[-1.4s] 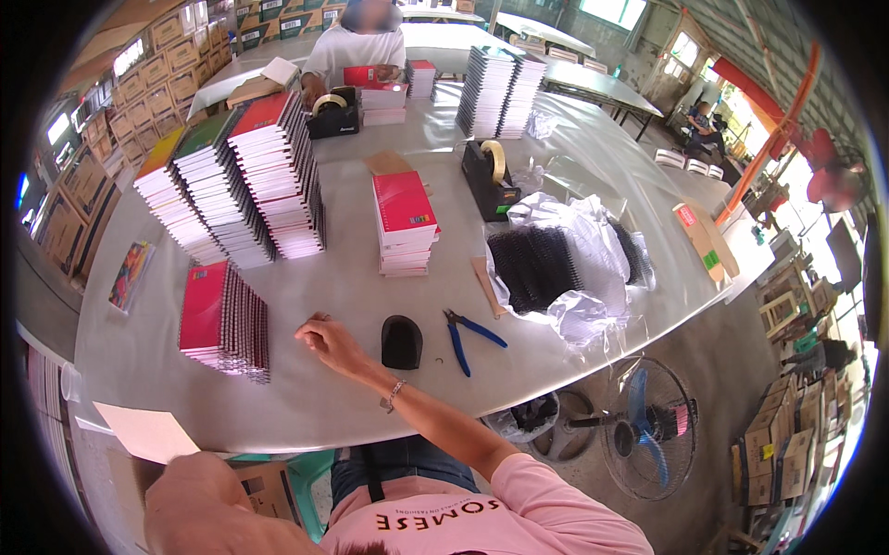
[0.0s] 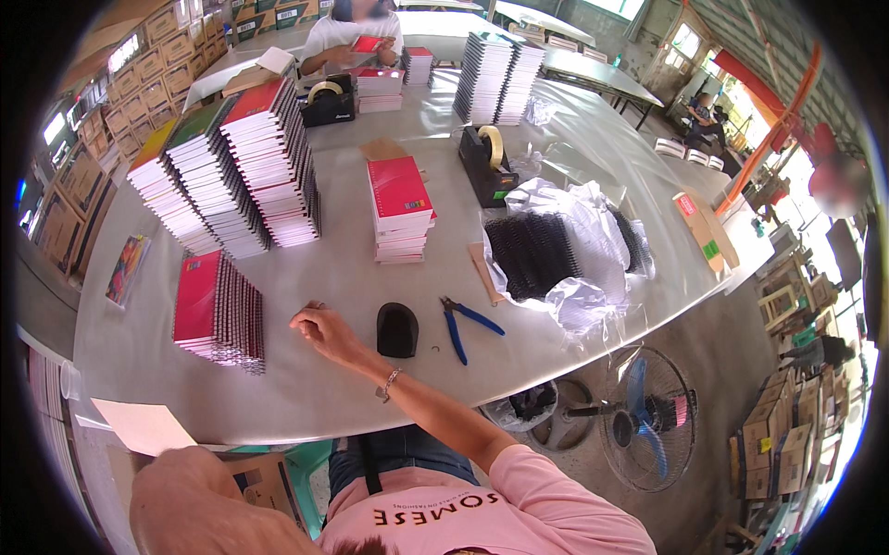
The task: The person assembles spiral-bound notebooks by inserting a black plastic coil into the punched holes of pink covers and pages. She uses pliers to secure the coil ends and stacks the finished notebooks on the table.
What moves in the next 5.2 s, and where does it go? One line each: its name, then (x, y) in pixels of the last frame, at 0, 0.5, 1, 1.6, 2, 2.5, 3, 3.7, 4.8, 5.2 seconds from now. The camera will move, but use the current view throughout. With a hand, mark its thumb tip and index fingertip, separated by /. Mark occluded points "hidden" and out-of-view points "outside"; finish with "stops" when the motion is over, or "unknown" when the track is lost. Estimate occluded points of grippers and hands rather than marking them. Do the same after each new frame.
pink notebook: (399, 187) (399, 187) (399, 187) (399, 187) (399, 187) (399, 187) (399, 187) (403, 185) (416, 182) (343, 247)
black rounded pad: (397, 330) (397, 330) (397, 330) (397, 330) (397, 330) (409, 303) (424, 314) stops
right hand: (305, 328)/(297, 325) (306, 328)/(297, 325) (306, 326)/(297, 324) (311, 325)/(301, 322) (313, 344)/(304, 328) (401, 302)/(400, 286) (422, 177)/(433, 183) (421, 180)/(426, 180) (435, 182)/(439, 177) (370, 261)/(387, 241)

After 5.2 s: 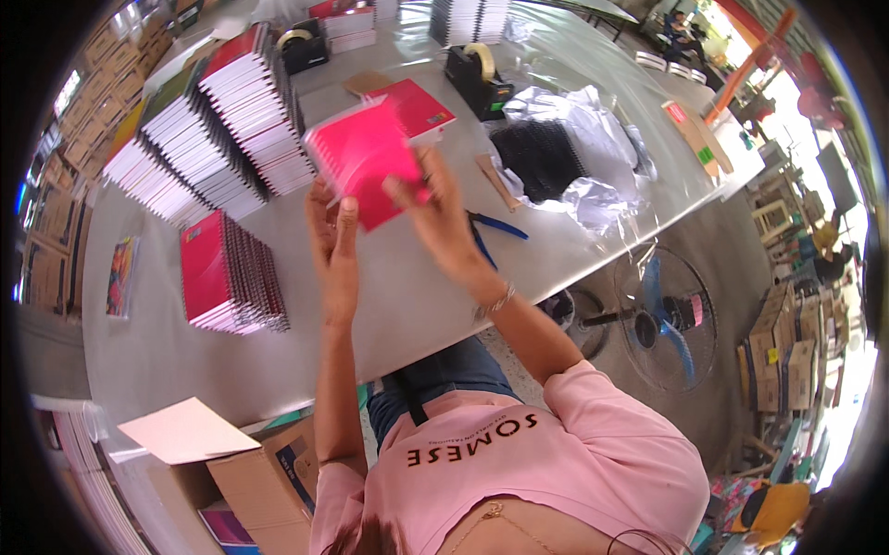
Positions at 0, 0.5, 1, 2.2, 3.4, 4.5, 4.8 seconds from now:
pink notebook: (365, 161) (379, 281) (379, 290) (375, 289) stops
left hand: (344, 200)/(331, 175) (355, 280)/(358, 268) (399, 292)/(355, 279) (393, 284)/(364, 282) stops
right hand: (387, 179)/(402, 157) (550, 158)/(566, 147) (545, 167)/(562, 155) (562, 175)/(565, 163) (562, 184)/(570, 163) (568, 178)/(571, 160) (569, 180)/(570, 162)

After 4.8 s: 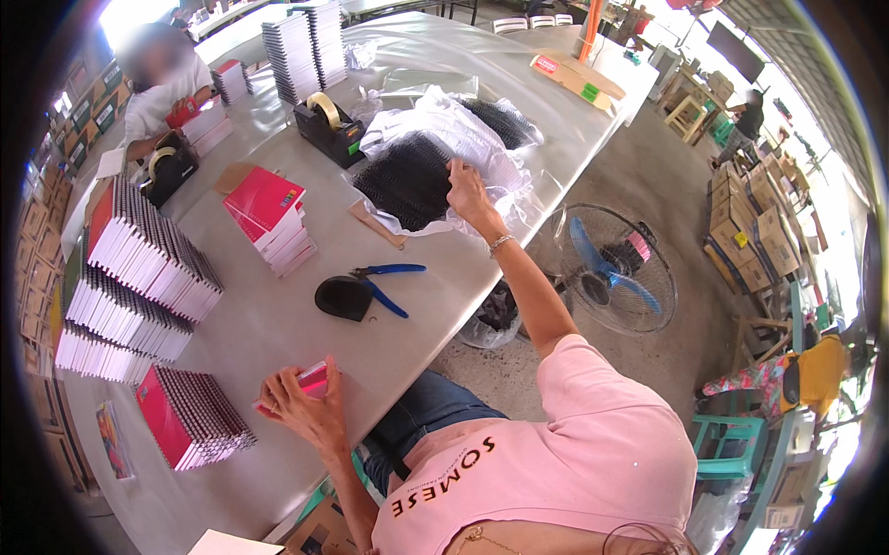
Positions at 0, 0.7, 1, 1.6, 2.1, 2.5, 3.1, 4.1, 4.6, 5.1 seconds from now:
black spiral coil: (442, 166) (427, 181) (372, 240) (365, 331) (366, 336) (373, 345) (369, 346) (365, 337) (363, 345) (354, 360)
left hand: (324, 363)/(296, 374) (325, 363)/(300, 373) (327, 365)/(305, 371) (324, 370)/(303, 369) (318, 374)/(299, 374) (319, 373)/(301, 375) (318, 377)/(301, 376) (312, 378)/(299, 369) (314, 379)/(268, 381) (311, 386)/(266, 390)
right hand: (456, 184)/(450, 166) (445, 174)/(438, 165) (391, 211)/(385, 201) (335, 361)/(330, 359) (331, 368)/(330, 368) (330, 365)/(333, 357) (335, 369)/(334, 366) (332, 360)/(327, 354) (325, 364)/(322, 355) (353, 320)/(345, 297)

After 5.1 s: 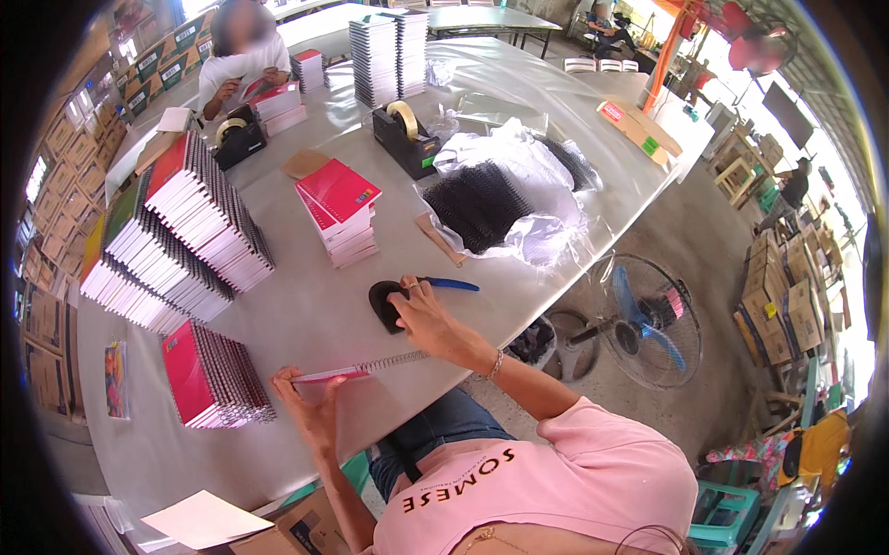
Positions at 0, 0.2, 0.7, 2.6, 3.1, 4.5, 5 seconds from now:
pink notebook: (329, 379) (320, 380) (331, 378) (340, 379) (345, 375) (369, 356) (368, 354)
black spiral coil: (390, 362) (386, 365) (409, 370) (378, 384) (370, 377) (368, 342) (360, 338)
black rounded pad: (389, 304) (378, 314) (367, 325) (358, 375) (356, 368) (362, 317) (362, 317)
blue-handled pliers: (439, 286) (439, 286) (439, 286) (439, 286) (439, 286) (354, 405) (354, 403)
left hand: (342, 378)/(296, 373) (337, 380)/(291, 373) (347, 380)/(298, 362) (368, 388)/(312, 346) (373, 387)/(316, 344) (339, 383)/(335, 366) (338, 383)/(337, 369)
right hand: (396, 325)/(393, 301) (389, 353)/(387, 313) (377, 358)/(374, 334) (399, 391)/(396, 381) (381, 376)/(380, 368) (370, 415)/(350, 389) (368, 414)/(351, 391)

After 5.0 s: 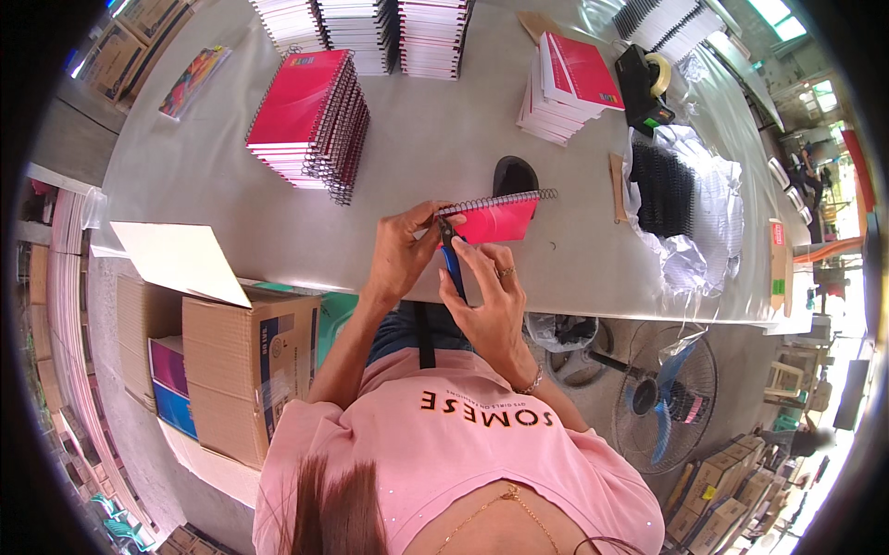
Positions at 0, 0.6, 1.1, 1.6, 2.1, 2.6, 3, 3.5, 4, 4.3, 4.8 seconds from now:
pink notebook: (490, 221) (457, 204) (292, 89) (307, 96) (298, 92) stops
pink notebook: (585, 72) (585, 72) (585, 72) (585, 72) (595, 64) (458, 183) (417, 207) (418, 209) (421, 216) stops
black spiral coil: (497, 201) (464, 172) (250, 77) (270, 89) stops
black spiral coil: hidden hidden hidden hidden hidden hidden (686, 202) (694, 210) (623, 183) (505, 218) (490, 218)
blue-handled pliers: (453, 254) (536, 248) (588, 219) stops
left hand: (442, 222)/(452, 209) (415, 203)/(410, 187) (250, 100)/(244, 114) (261, 115)/(258, 128) (357, 108)/(333, 87) (429, 177)/(433, 159) (443, 221)/(425, 197) (469, 221)/(432, 194) (462, 220)/(437, 203) stops
right hand: (448, 273)/(460, 240) (525, 241)/(527, 222) (582, 203)/(591, 187) (623, 101)/(630, 97) (606, 97)/(615, 98) (683, 206)/(696, 205) (681, 220)/(684, 222) (708, 207)/(711, 208) (608, 198)/(604, 187) (487, 224)/(500, 209) (486, 219)/(488, 213)

